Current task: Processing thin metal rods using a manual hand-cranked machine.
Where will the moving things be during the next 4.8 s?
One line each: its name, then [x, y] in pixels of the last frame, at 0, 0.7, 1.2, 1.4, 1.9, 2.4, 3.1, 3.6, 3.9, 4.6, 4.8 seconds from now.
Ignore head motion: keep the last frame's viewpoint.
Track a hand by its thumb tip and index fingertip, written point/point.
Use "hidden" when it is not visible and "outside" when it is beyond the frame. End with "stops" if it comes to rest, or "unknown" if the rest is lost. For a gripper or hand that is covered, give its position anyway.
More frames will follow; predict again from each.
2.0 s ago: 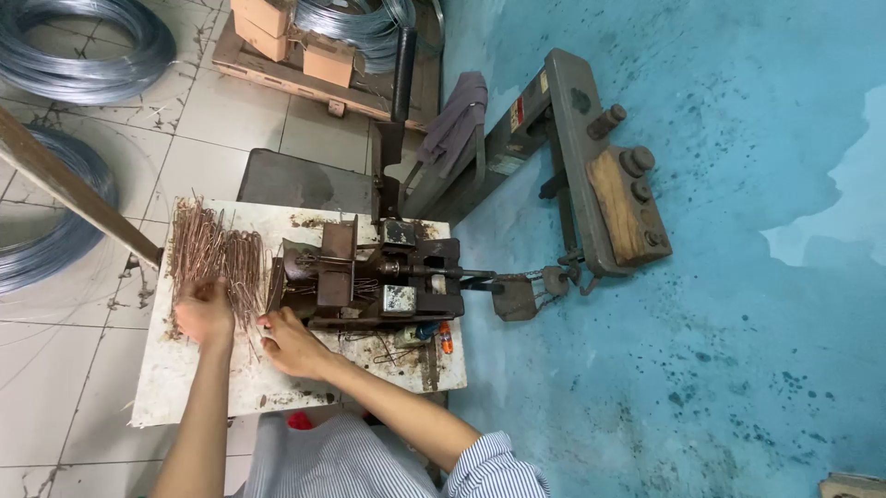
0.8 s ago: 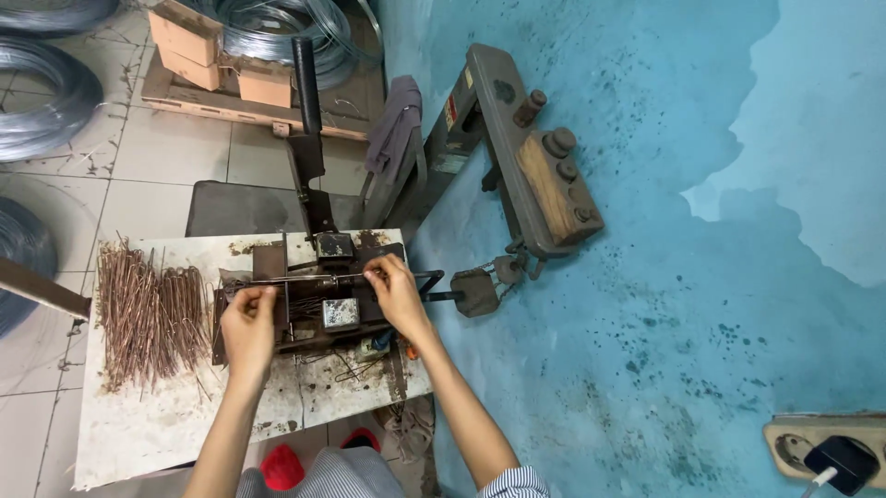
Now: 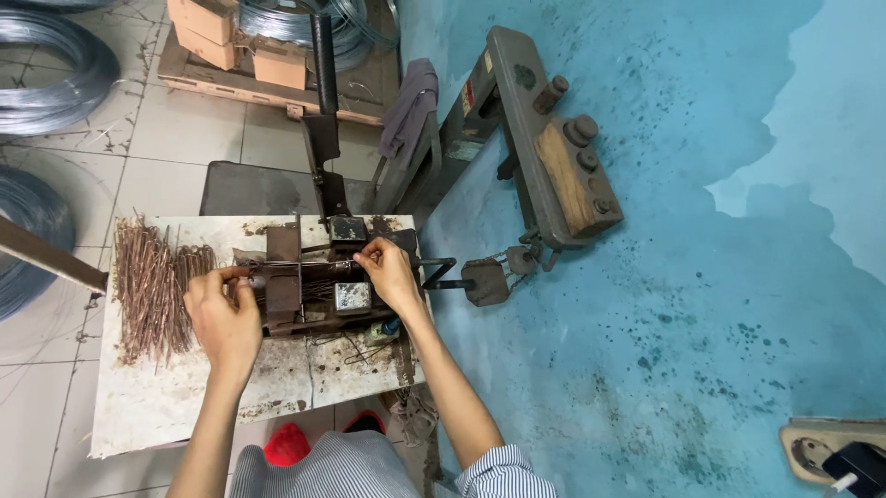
clamp lever with black handle: [325, 122] [325, 122] [325, 122] [325, 122] [325, 122] [325, 122] [325, 122] [325, 122] [327, 125] [369, 246] [365, 275]
black metal hand crank: [440, 273] [440, 273] [440, 273] [440, 273] [443, 270] [437, 271] [422, 241] [421, 272] [430, 272] stops
left hand: [246, 287]/[245, 278] [287, 303]/[293, 267] [324, 299]/[298, 261] [307, 305]/[295, 259] [304, 305]/[310, 266] [307, 300]/[296, 251] [309, 300]/[299, 253] [290, 230]/[288, 228] [331, 145]/[297, 114] [421, 269]/[403, 269] [419, 368]/[391, 358]
right hand: [354, 260]/[360, 260] [324, 304]/[330, 302] [323, 361]/[308, 329] [375, 310]/[369, 305] [443, 256]/[443, 255] [429, 254]/[430, 276] [431, 251]/[424, 247] [414, 239]/[416, 234] [411, 242]/[414, 236] [412, 245]/[412, 240] [418, 243]/[414, 240]

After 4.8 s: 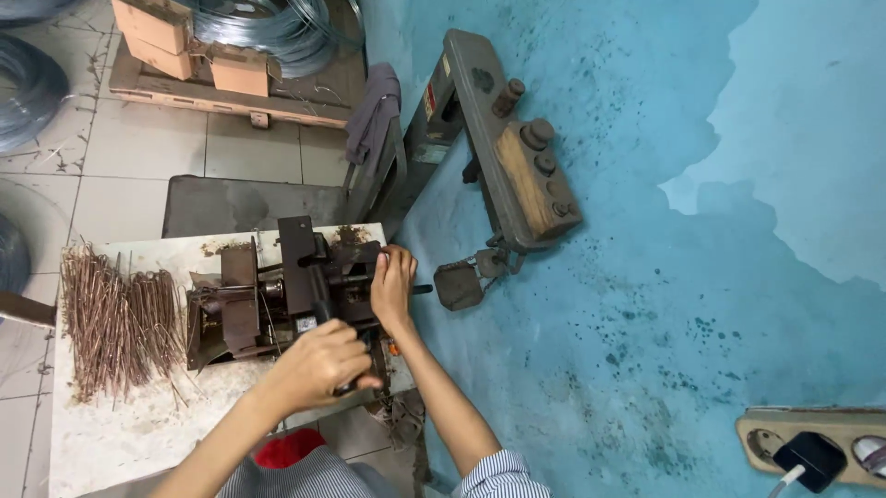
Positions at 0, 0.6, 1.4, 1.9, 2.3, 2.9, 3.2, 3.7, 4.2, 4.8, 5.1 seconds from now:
black metal hand crank: [399, 281] [399, 284] [424, 269] [393, 254] [403, 313] [409, 239] [391, 250] [401, 309] [418, 253] [397, 270] [399, 303]
left hand: [384, 386]/[358, 377] [404, 387]/[376, 378] [397, 375]/[386, 357] [386, 367]/[381, 352] [381, 357]/[375, 345] [393, 351]/[376, 312] [388, 347]/[372, 312] [382, 349]/[370, 314] [378, 359]/[373, 315] [355, 366]/[372, 313] [362, 366]/[370, 311]
right hand: [383, 255]/[380, 251] [400, 309]/[396, 287] [456, 248]/[467, 257] [419, 258]/[396, 218] [424, 354]/[425, 348] [434, 206]/[463, 175] [407, 254]/[395, 219] [414, 351]/[415, 340] [456, 222]/[470, 217] [392, 273]/[395, 252] [412, 338]/[412, 329]

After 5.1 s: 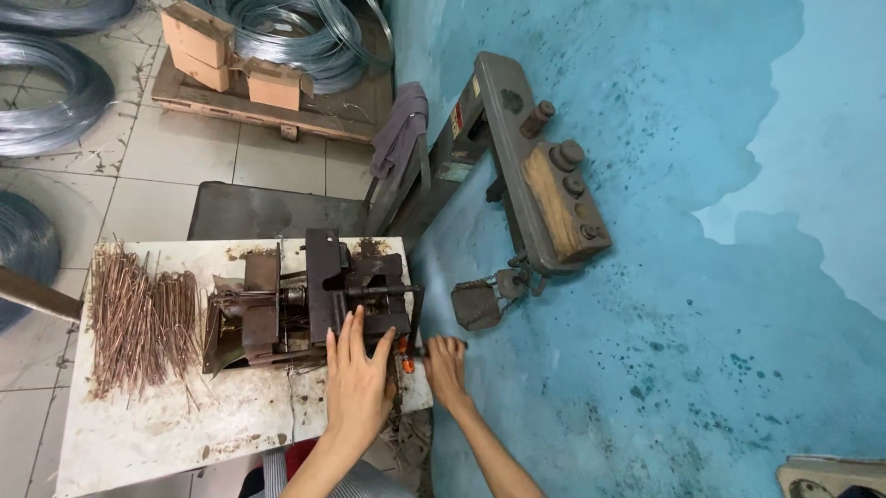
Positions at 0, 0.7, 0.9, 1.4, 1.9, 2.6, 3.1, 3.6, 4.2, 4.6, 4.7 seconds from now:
clamp lever with black handle: [341, 310] [341, 310] [341, 310] [341, 310] [341, 310] [341, 310] [341, 310] [341, 310] [345, 324] [340, 222] [323, 166]
black metal hand crank: [415, 320] [430, 251] [418, 249] [415, 298] [439, 323] [414, 256] [412, 282] [418, 311] stops
left hand: [375, 382]/[388, 326] [387, 385]/[392, 332] [388, 380]/[389, 333] [362, 382]/[387, 330] [370, 379]/[389, 332] [385, 375]/[390, 334] [361, 379]/[390, 338] [393, 365]/[390, 336] [287, 285]/[274, 258] stops
right hand: [426, 357]/[427, 347] [474, 217]/[473, 208] [436, 225]/[436, 192] [424, 324]/[419, 297] [473, 341]/[475, 345] [429, 231]/[421, 222] [412, 274]/[410, 265] [425, 341]/[417, 324] [343, 382]/[344, 371] [315, 210]/[337, 187] [305, 143]/[321, 123]

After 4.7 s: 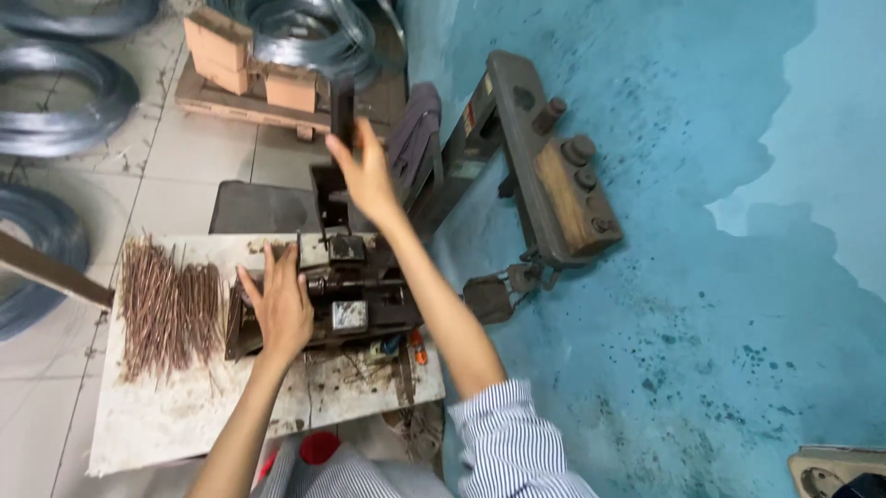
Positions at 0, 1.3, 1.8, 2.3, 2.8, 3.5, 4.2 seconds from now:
clamp lever with black handle: [339, 159] [324, 146] stops
black metal hand crank: [422, 290] [437, 298] [447, 288] [436, 293] stops
left hand: [301, 273]/[297, 247] [289, 292]/[302, 255] [305, 291]/[302, 268] [266, 302]/[260, 283] [211, 332]/[191, 317] [206, 322]/[206, 317] [139, 323]/[140, 319]
right hand: [323, 136]/[338, 117] [442, 265]/[428, 286] [445, 259]/[442, 262] [335, 283]/[337, 280] [227, 375]/[228, 369] [237, 392]/[237, 369] [212, 380]/[202, 368]

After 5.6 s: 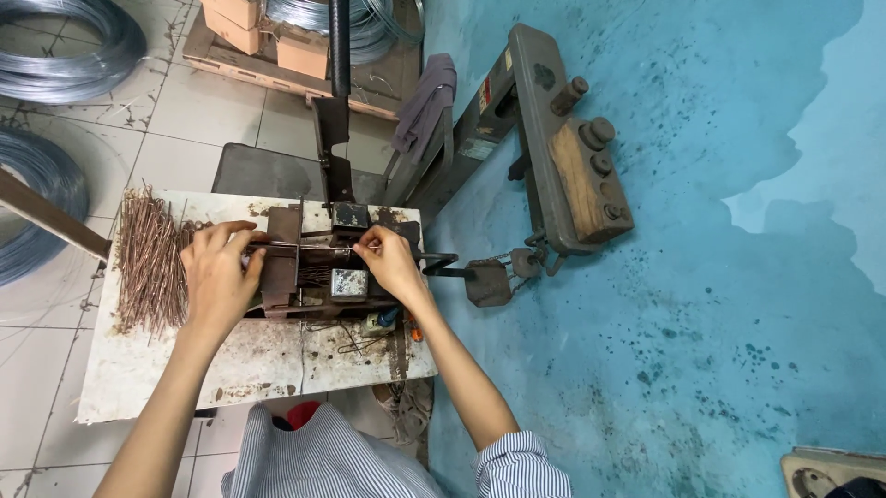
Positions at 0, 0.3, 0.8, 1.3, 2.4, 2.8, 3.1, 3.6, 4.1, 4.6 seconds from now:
black metal hand crank: [440, 264] [440, 264] [440, 264] [440, 264] [439, 269] [434, 270] [446, 274] [434, 264] [430, 250] [431, 221]
left hand: [260, 253]/[260, 241] [272, 268]/[287, 246] [302, 269]/[296, 245] [311, 279]/[295, 240] [307, 288]/[311, 246] [306, 288]/[305, 244] [304, 288]/[307, 250] [305, 289]/[294, 235] stops
right hand: [354, 249]/[357, 247] [345, 255]/[349, 255] [326, 272]/[331, 264] [290, 339]/[298, 301] [434, 256]/[432, 263] [435, 250]/[431, 250] [453, 254]/[445, 256] [434, 253]/[426, 247] [425, 245]/[428, 251] [425, 252]/[431, 237]

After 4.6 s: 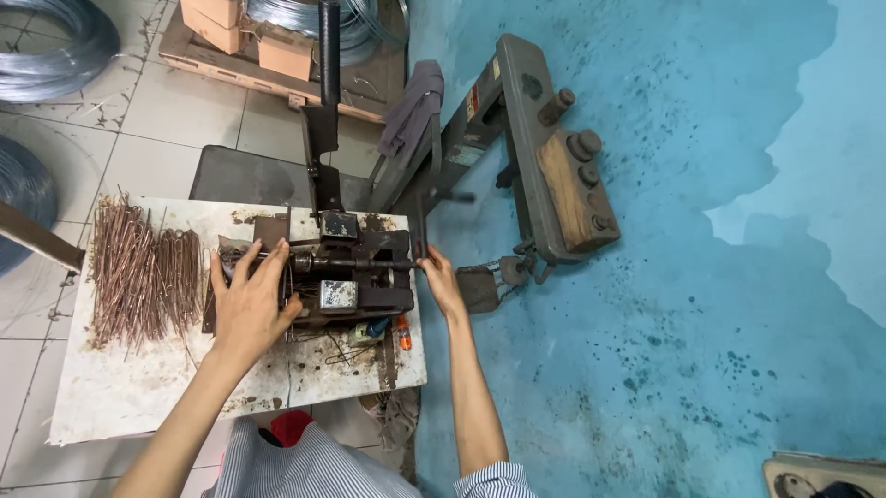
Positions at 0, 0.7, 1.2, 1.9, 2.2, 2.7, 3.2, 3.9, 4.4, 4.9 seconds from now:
clamp lever with black handle: [325, 115] [325, 115] [332, 136] [348, 294] [347, 292] [342, 290] stops
black metal hand crank: [421, 230] [424, 268] [417, 280] [414, 280] [418, 279] [418, 278] [423, 310] [417, 234] [419, 311] [441, 245]
left hand: [295, 301]/[286, 248] [312, 210]/[277, 164] [346, 166]/[305, 131] [375, 351]/[369, 341] [378, 456]/[395, 385] [411, 367]/[400, 354] [406, 363]/[401, 345] [404, 355]/[401, 328] [405, 349]/[398, 323] [409, 362]/[405, 326]
right hand: [415, 260]/[421, 245] [410, 254]/[414, 246] [404, 257]/[407, 249] [405, 256]/[409, 248] [420, 257]/[416, 251] [419, 278]/[421, 267] [435, 351]/[431, 348] [438, 228]/[433, 186] [437, 355]/[429, 349] [477, 214]/[486, 209]

